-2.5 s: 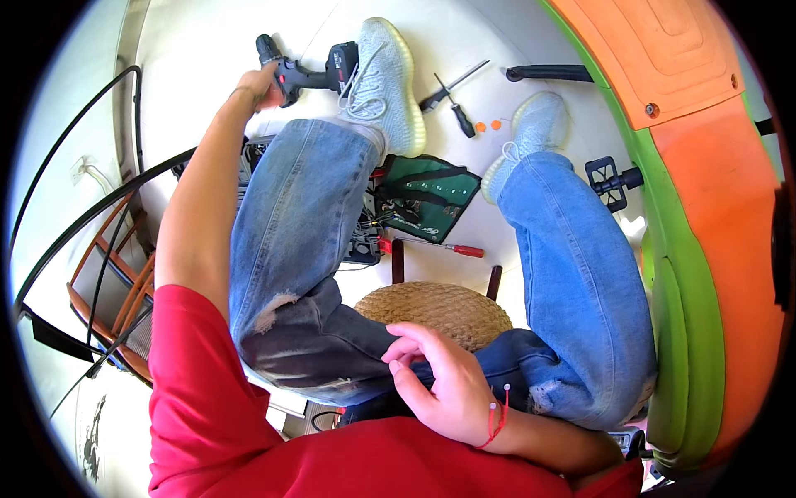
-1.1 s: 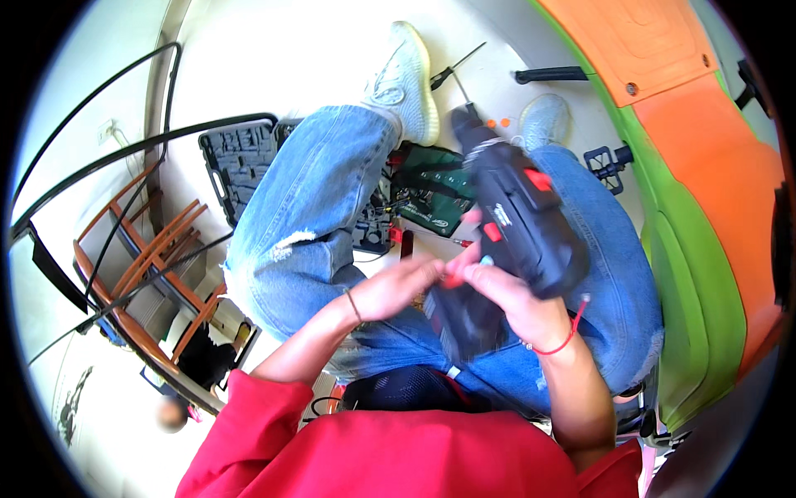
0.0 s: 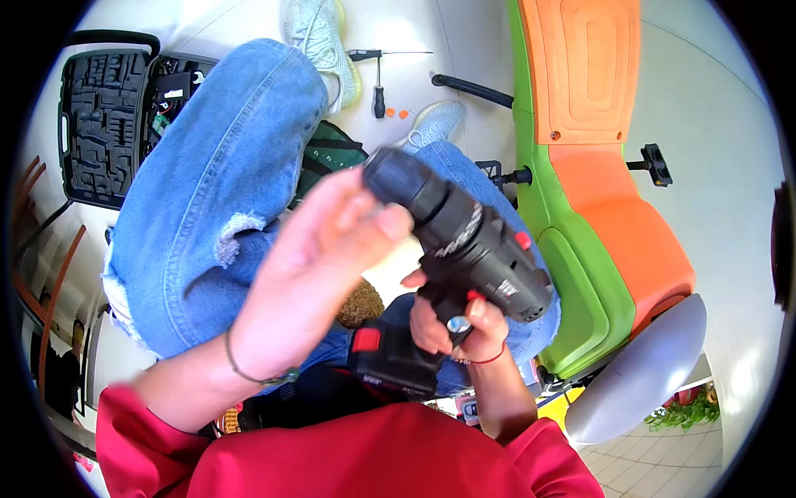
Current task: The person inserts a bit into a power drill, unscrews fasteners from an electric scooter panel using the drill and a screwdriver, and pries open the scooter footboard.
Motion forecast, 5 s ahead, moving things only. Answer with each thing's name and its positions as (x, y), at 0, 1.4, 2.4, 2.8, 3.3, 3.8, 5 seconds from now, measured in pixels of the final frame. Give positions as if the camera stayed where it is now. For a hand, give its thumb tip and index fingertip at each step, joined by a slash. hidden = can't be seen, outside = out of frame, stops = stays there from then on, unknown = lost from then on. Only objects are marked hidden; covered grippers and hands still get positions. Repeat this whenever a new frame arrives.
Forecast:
black cordless power drill: (460, 268) (566, 348) (526, 347) (523, 346) (522, 343) (521, 342) (503, 345)
small green circuit board: (162, 122) (162, 122) (217, 138) (205, 141) (205, 141) (205, 141) hidden
left hand: (385, 213)/(400, 172) (313, 395)/(250, 266) (220, 168)/(209, 157) (191, 78)/(185, 76) (191, 112)/(186, 107) (192, 100)/(188, 97) outside
right hand: (481, 307)/(405, 274) (508, 332)/(498, 300) (526, 354)/(515, 329) (523, 354)/(512, 328) (521, 353)/(508, 326) (521, 351)/(509, 325) (499, 352)/(491, 322)

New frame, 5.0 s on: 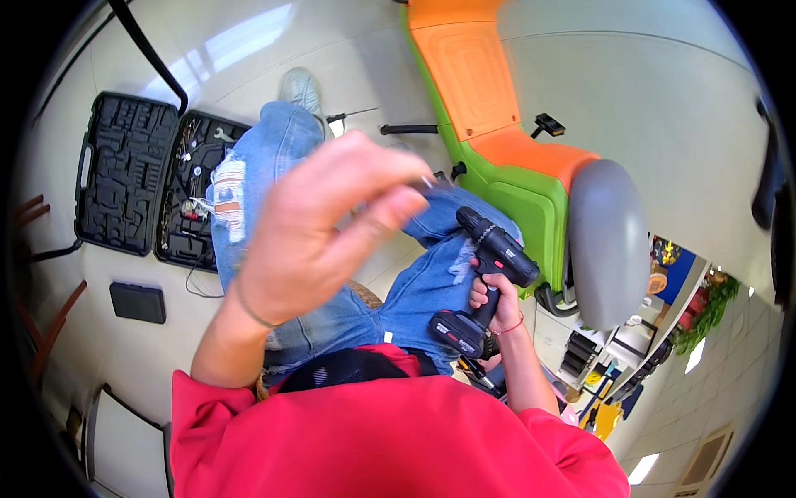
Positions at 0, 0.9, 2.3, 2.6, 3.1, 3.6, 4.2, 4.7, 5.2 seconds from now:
black cordless power drill: (489, 274) (508, 350) (539, 351) (546, 359) (543, 364) (560, 376) (541, 363) (509, 345) (504, 329)
metal screwdriver bit: (427, 182) (541, 308) (580, 307) (558, 307) (561, 303) (555, 318) (561, 308) (518, 279) (498, 268)
black L-shaped socket wrench: hidden (527, 349) (568, 344) (558, 353) (582, 370) (586, 367) hidden hidden (646, 392)
left hand: (406, 197)/(405, 179) (547, 303)/(539, 303) (579, 335)/(566, 297) (570, 331)/(573, 291) (590, 352)/(598, 316) (588, 363)/(592, 319) (595, 328)/(602, 303) unknown
right hand: (487, 277)/(472, 263) (498, 372)/(489, 344) (529, 379)/(527, 358) (536, 388)/(536, 372) (537, 384)/(537, 374) (536, 389)/(536, 383) (537, 383)/(538, 380) (507, 364)/(498, 346) (503, 352)/(489, 332)

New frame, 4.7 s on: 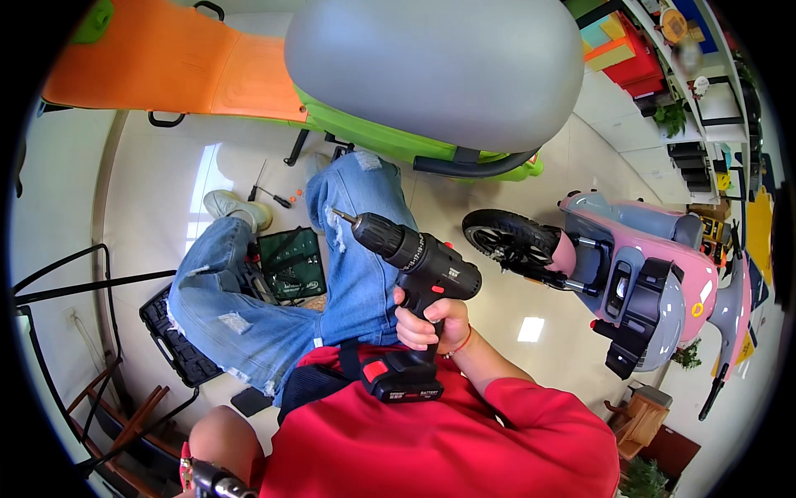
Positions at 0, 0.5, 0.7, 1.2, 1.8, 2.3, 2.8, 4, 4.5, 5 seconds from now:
black cordless power drill: (420, 286) (423, 265) (507, 260) (560, 207) (528, 177) (529, 211) (535, 152) (484, 236) (402, 220) (305, 145)
metal screwdriver bit: (343, 215) (335, 217) (413, 182) (596, 119) hidden hidden hidden (463, 149) hidden hidden
black L-shaped socket wrench: hidden (118, 387) (171, 210) (60, 176) (44, 180) hidden (57, 378) (184, 393) hidden hidden
orange and green electric scooter: (292, 81) (292, 81) (292, 81) (279, 73) (302, 79) (291, 85) (274, 82) (284, 82) stops
right hand: (436, 313)/(398, 299) (432, 297)/(397, 283) (509, 294)/(481, 264) (579, 211)/(569, 176) (562, 170)/(549, 147) (574, 189)/(556, 164) (567, 116)/(552, 105) (492, 232)/(476, 215) (396, 243)/(385, 223) (292, 160)/(302, 155)

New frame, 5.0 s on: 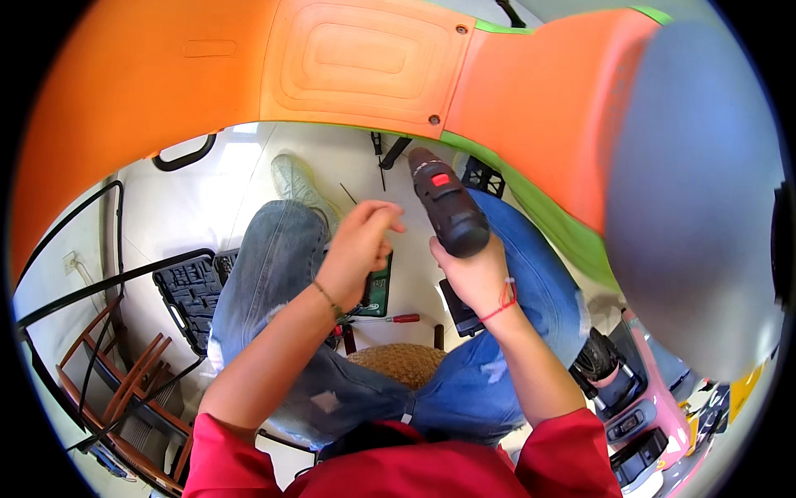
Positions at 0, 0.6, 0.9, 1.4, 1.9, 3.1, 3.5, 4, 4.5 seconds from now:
black cordless power drill: (453, 224) (476, 198) (483, 199) (483, 187) (450, 168) (467, 180) (485, 204) (478, 192) (481, 196)
black L-shaped socket wrench: hidden hidden (388, 296) (329, 281) (274, 254) (268, 245) (277, 246) (298, 244) (295, 237)
left hand: (391, 214)/(400, 220) (439, 257)/(440, 232) (419, 282)/(429, 255) (354, 263)/(385, 263) (245, 265)/(264, 258) (223, 260)/(239, 251) (242, 260)/(258, 243) (266, 251)/(287, 239) (263, 245)/(285, 234)
right hand: (430, 245)/(442, 234) (453, 223)/(458, 221) (465, 220)/(467, 222) (464, 216)/(474, 206) (428, 170)/(440, 171) (448, 190)/(456, 191) (456, 221)/(468, 205) (453, 214)/(459, 195) (454, 217)/(460, 200)

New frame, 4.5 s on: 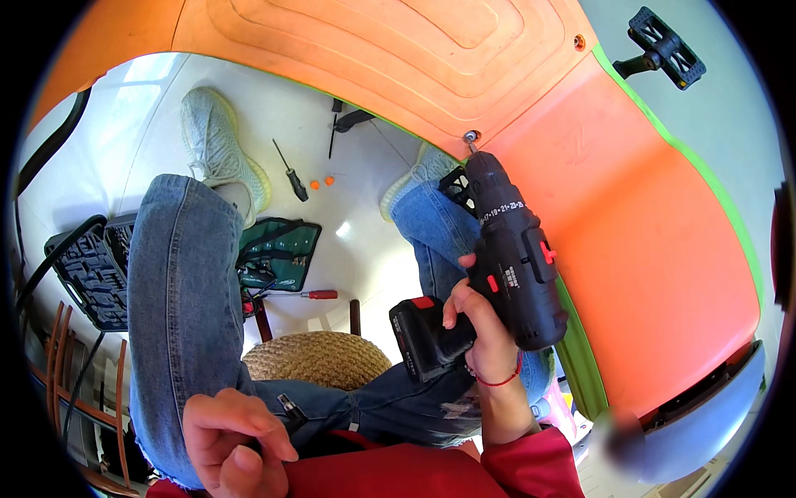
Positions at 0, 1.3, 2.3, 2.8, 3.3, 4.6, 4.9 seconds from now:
black cordless power drill: (501, 271) (502, 270) (404, 311) (400, 313) (408, 301) (409, 301) (463, 292)
black L-shaped socket wrench: (284, 423) (272, 410) (362, 144) (363, 139) (356, 111) hidden hidden
left hand: (244, 458)/(260, 415) (262, 450)/(268, 413) (461, 146)/(461, 133) (457, 138)/(457, 126) (438, 139)/(461, 126) (461, 108)/(461, 92) (325, 277)/(295, 284)
right hand: (462, 290)/(468, 257) (457, 290)/(466, 275) (381, 321)/(381, 305) (374, 319)/(375, 305) (384, 310)/(386, 296) (379, 312)/(382, 300) (425, 314)/(430, 285)

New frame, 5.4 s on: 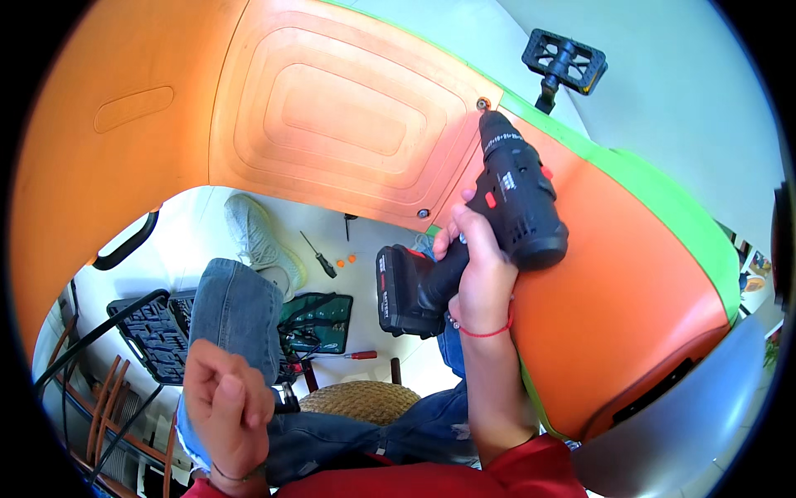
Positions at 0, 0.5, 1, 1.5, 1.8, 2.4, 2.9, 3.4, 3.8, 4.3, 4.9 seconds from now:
black cordless power drill: (498, 218) (499, 215) (488, 205) (505, 51) (525, 47) (507, 65) (501, 76) (505, 80) (524, 139) (413, 323) (383, 297)
metal screwdriver bit: (484, 108) (479, 108) hidden hidden hidden hidden hidden hidden hidden hidden (392, 246)
black L-shaped socket wrench: (281, 403) (244, 401) (214, 397) (192, 415) (194, 409) (191, 404) (185, 400) (191, 405) (204, 423) (215, 420) (254, 435)
left hand: (227, 371)/(232, 376) (164, 375)/(180, 389) (134, 382)/(156, 372) (105, 381)/(119, 385) (107, 374)/(119, 380) (105, 378)/(117, 383) (104, 377)/(115, 379) (105, 383)/(119, 377) (110, 382)/(124, 392) (121, 376)/(136, 384) (159, 388)/(176, 393)
right hand: (462, 207)/(467, 192) (471, 216)/(477, 196) (512, 147)/(483, 166) (530, 30)/(488, 35) (539, 21)/(515, 15) (559, 56)/(534, 41) (552, 81)/(530, 49) (557, 84)/(531, 51) (583, 91)/(528, 83) (379, 326)/(395, 296) (383, 320)/(394, 291)

